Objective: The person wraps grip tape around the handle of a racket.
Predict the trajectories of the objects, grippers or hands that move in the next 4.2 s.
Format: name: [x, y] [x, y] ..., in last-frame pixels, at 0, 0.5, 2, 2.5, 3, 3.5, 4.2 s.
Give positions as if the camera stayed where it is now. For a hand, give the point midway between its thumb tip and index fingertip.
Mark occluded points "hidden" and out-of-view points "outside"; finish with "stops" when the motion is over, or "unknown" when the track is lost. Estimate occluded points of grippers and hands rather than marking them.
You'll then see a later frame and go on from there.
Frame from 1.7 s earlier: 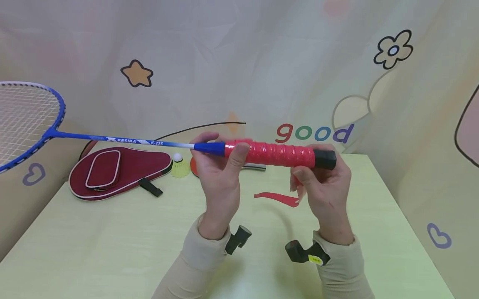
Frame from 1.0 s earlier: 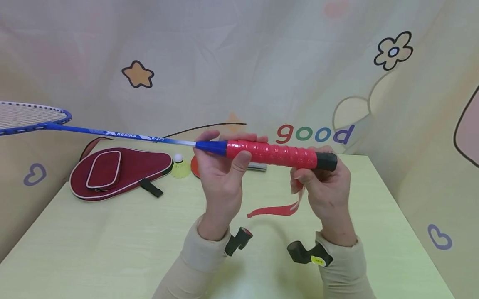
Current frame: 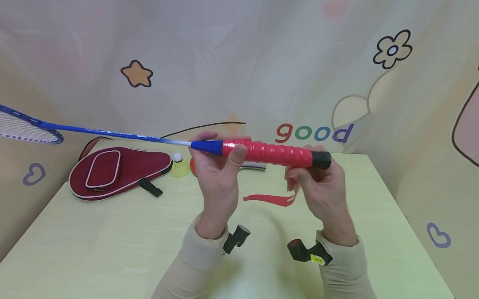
left hand: [231, 141] [229, 140] [234, 137] [233, 140] [239, 140] [241, 142] [235, 139]
right hand: [291, 163] [290, 159] [293, 161] [294, 158] stops

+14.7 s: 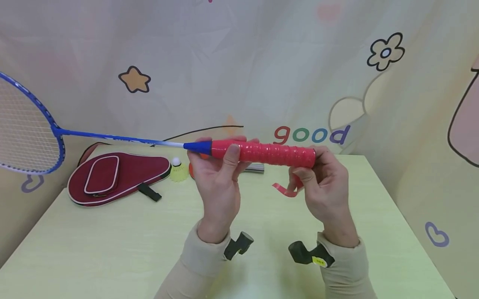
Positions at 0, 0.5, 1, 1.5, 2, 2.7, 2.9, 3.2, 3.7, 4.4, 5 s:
right hand: [294, 159] [294, 162] [296, 158] [296, 155] [300, 155] [297, 155] [297, 153] [301, 155] [298, 158] [302, 153] [303, 150]

